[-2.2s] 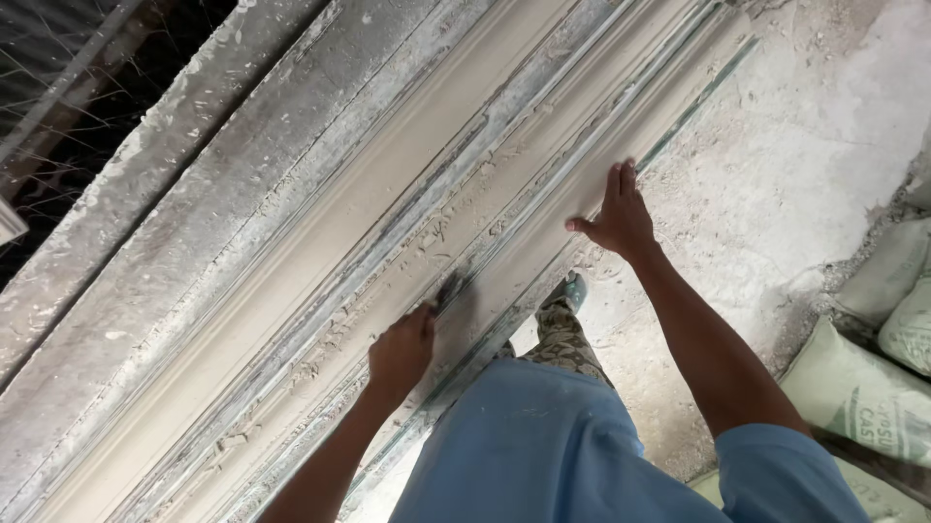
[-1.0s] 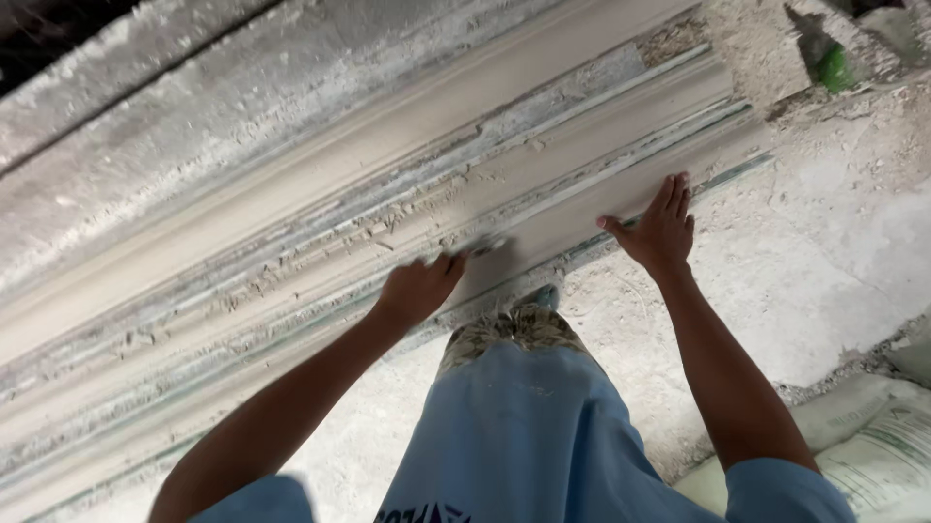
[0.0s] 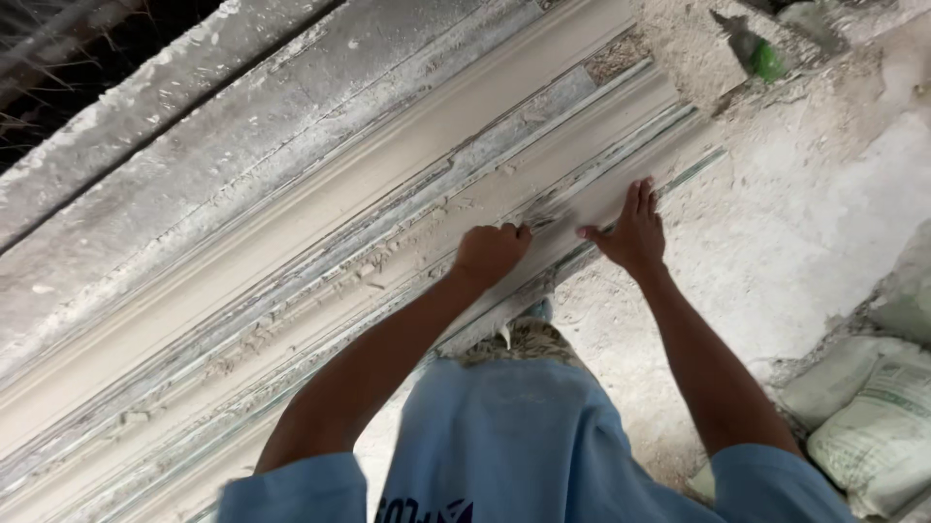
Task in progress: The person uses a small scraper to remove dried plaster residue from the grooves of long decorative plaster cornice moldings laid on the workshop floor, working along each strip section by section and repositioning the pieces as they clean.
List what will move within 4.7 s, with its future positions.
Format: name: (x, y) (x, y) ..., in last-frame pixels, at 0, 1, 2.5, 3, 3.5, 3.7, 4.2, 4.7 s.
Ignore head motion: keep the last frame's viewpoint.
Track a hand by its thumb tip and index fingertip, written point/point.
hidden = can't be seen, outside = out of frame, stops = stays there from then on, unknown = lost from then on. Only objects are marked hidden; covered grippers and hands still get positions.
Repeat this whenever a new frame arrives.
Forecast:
small metal scraper with purple handle: (529, 225) (471, 250) (436, 308) (488, 272) (517, 250) (589, 212) (585, 212) (524, 231)
long plaster cornice molding: (436, 323) (436, 323) (465, 333) (498, 310) (526, 304) (530, 306) (544, 289) (536, 301)
left hand: (512, 246)/(523, 225) (462, 273)/(463, 247) (403, 331)/(422, 308) (458, 301)/(472, 276) (486, 275)/(501, 249) (551, 241)/(554, 225) (554, 242)/(565, 223) (515, 242)/(518, 227)
right hand: (574, 232)/(641, 173) (571, 228)/(640, 171) (691, 165)/(681, 169) (665, 172)/(668, 183) (665, 176)/(667, 183) (664, 179)/(668, 189) stops

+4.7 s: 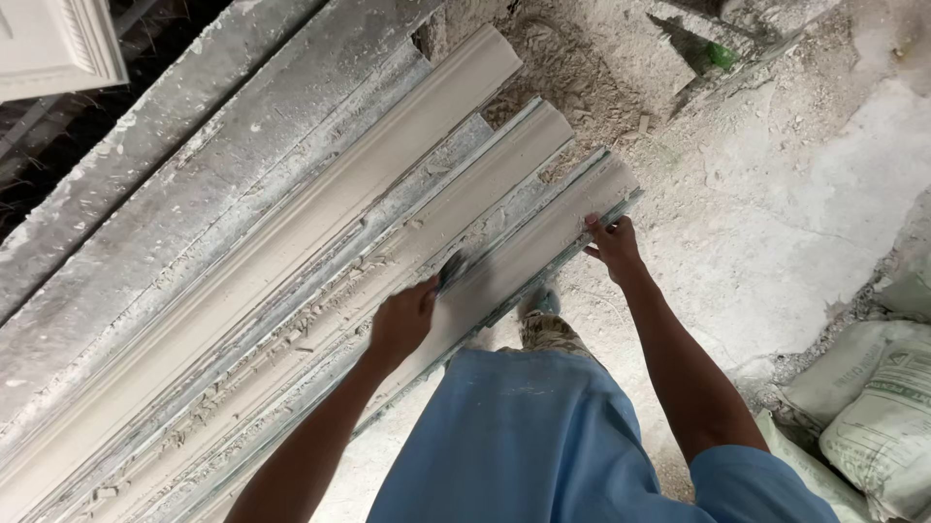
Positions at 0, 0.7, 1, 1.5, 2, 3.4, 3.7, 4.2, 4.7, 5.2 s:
small metal scraper with purple handle: (445, 275) (553, 185) (474, 256) (504, 242) (526, 238) (560, 175) (527, 207) (515, 217) (597, 152) (343, 412)
long plaster cornice molding: (393, 375) (400, 361) (407, 362) (411, 365) (419, 357) (418, 341) (418, 341) (400, 364) (336, 408) outside
left hand: (436, 287)/(440, 271) (536, 216)/(538, 194) (454, 291)/(459, 267) (476, 278)/(485, 253) (517, 258)/(526, 234) (549, 200)/(550, 185) (533, 223)/(526, 215) (511, 237)/(521, 214) (587, 188)/(588, 160) (371, 429)/(348, 430)
right hand: (583, 206)/(594, 212) (580, 212)/(592, 223) (604, 200)/(641, 168) (596, 207)/(618, 190) (596, 209)/(618, 192) (593, 204)/(615, 188) (592, 201)/(613, 185) (588, 187)/(611, 172) (602, 188)/(624, 163) (456, 261)/(462, 259)

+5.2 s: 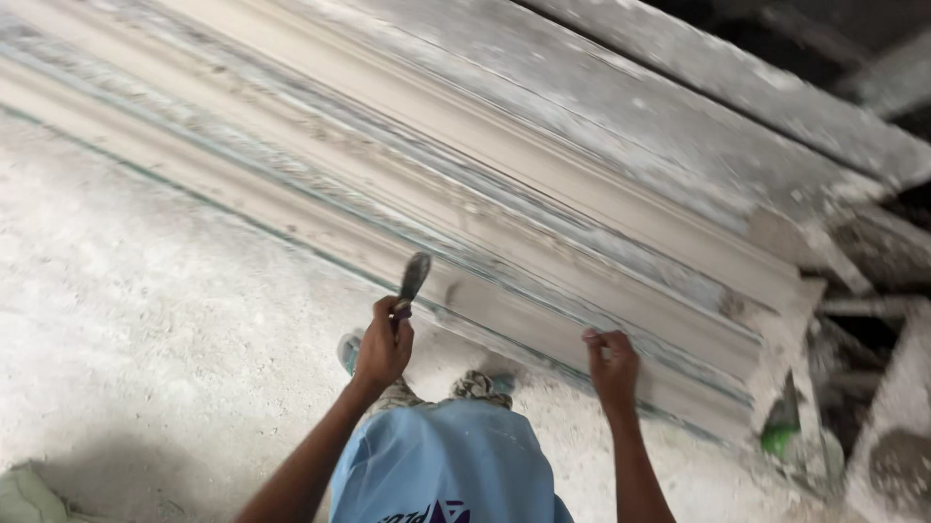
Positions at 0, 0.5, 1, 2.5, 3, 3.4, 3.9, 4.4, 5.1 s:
small metal scraper with purple handle: (409, 288) (167, 323) (48, 201) outside outside outside outside outside outside
left hand: (404, 321)/(395, 300) (150, 318)/(188, 325) (56, 204)/(91, 223) outside outside outside outside outside outside
right hand: (590, 333)/(591, 336) (276, 265)/(299, 271) (66, 227)/(36, 186) outside outside outside outside outside/(14, 8) (112, 98)/(150, 94)

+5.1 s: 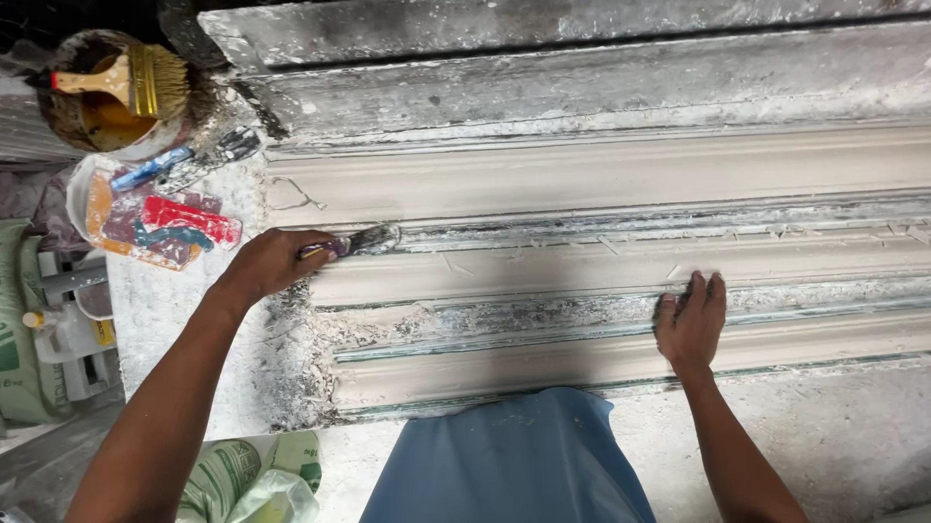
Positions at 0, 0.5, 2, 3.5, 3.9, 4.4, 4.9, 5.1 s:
small metal scraper with purple handle: (349, 244) (354, 247) (449, 263) (614, 237) (533, 231) (523, 246) (525, 251) (536, 249)
left hand: (343, 252)/(345, 236) (344, 259)/(346, 235) (406, 270)/(445, 256) (586, 247)/(585, 234) (511, 240)/(509, 225) (499, 261)/(515, 238) (487, 265)/(521, 244) (484, 269)/(527, 247)
right hand: (668, 298)/(698, 274) (667, 299)/(697, 276) (661, 295)/(695, 273) (651, 303)/(688, 278) (633, 304)/(669, 281) (723, 288)/(755, 265) (741, 288)/(770, 267) (742, 290)/(772, 268)

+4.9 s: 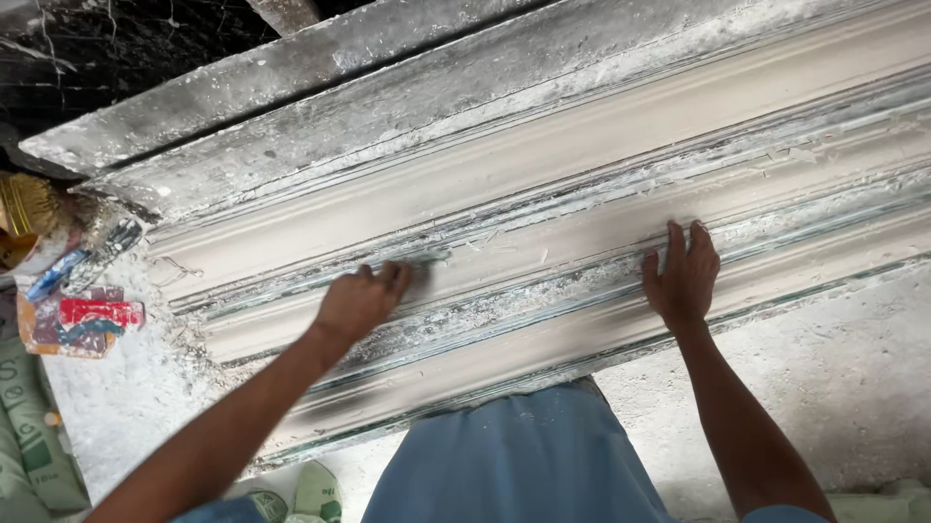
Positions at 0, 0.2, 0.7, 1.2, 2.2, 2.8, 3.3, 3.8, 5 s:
small metal scraper with purple handle: (413, 266) (422, 262) (432, 263) (421, 269) (480, 250) (453, 241) (588, 209) (678, 191) (493, 203)
left hand: (379, 288)/(406, 261) (375, 293)/(409, 263) (392, 286)/(423, 259) (382, 290)/(421, 267) (434, 269)/(468, 249) (444, 261)/(444, 253) (575, 226)/(581, 214) (654, 200)/(655, 193) (477, 213)/(467, 202)
right hand: (651, 250)/(675, 221) (653, 251)/(676, 222) (651, 255)/(681, 222) (653, 262)/(681, 230) (648, 255)/(680, 224) (647, 255)/(675, 222) (651, 253)/(675, 222) (647, 254)/(671, 227) (801, 205)/(831, 172)

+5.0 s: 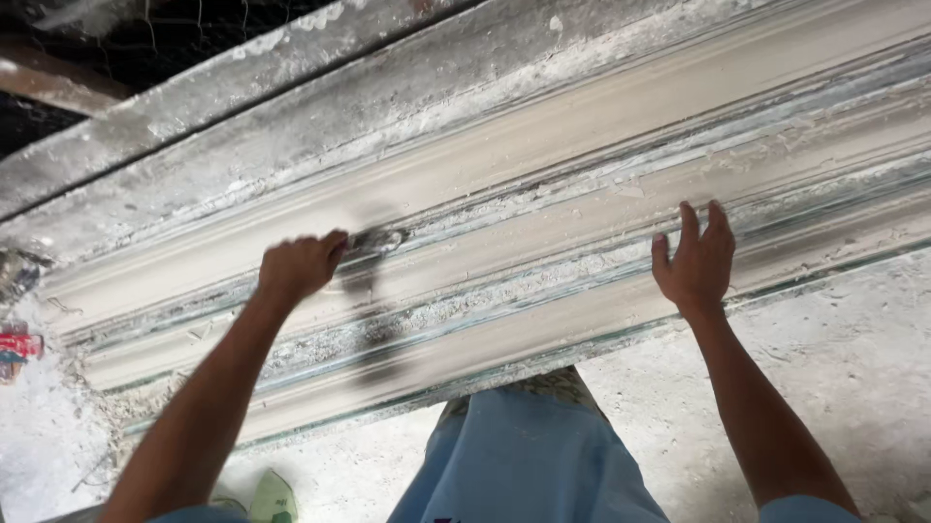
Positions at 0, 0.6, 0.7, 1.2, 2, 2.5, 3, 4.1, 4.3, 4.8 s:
small metal scraper with purple handle: (359, 241) (446, 223) (532, 195) (517, 229) (697, 175) (480, 214) (482, 215) (803, 140) (675, 182) (796, 123)
left hand: (338, 252)/(336, 240) (430, 245)/(423, 228) (521, 215)/(512, 203) (481, 253)/(516, 222) (657, 220)/(672, 178) (468, 234)/(459, 216) (470, 233)/(463, 218) (762, 154)/(766, 148) (622, 203)/(662, 171) (775, 146)/(784, 125)
right hand: (660, 237)/(686, 204) (668, 235)/(692, 201) (672, 232)/(693, 199) (661, 244)/(686, 213) (639, 250)/(666, 219) (823, 188)/(854, 156) (820, 185)/(853, 149) (824, 197)/(862, 159) (820, 194)/(857, 157) (832, 196)/(854, 160)

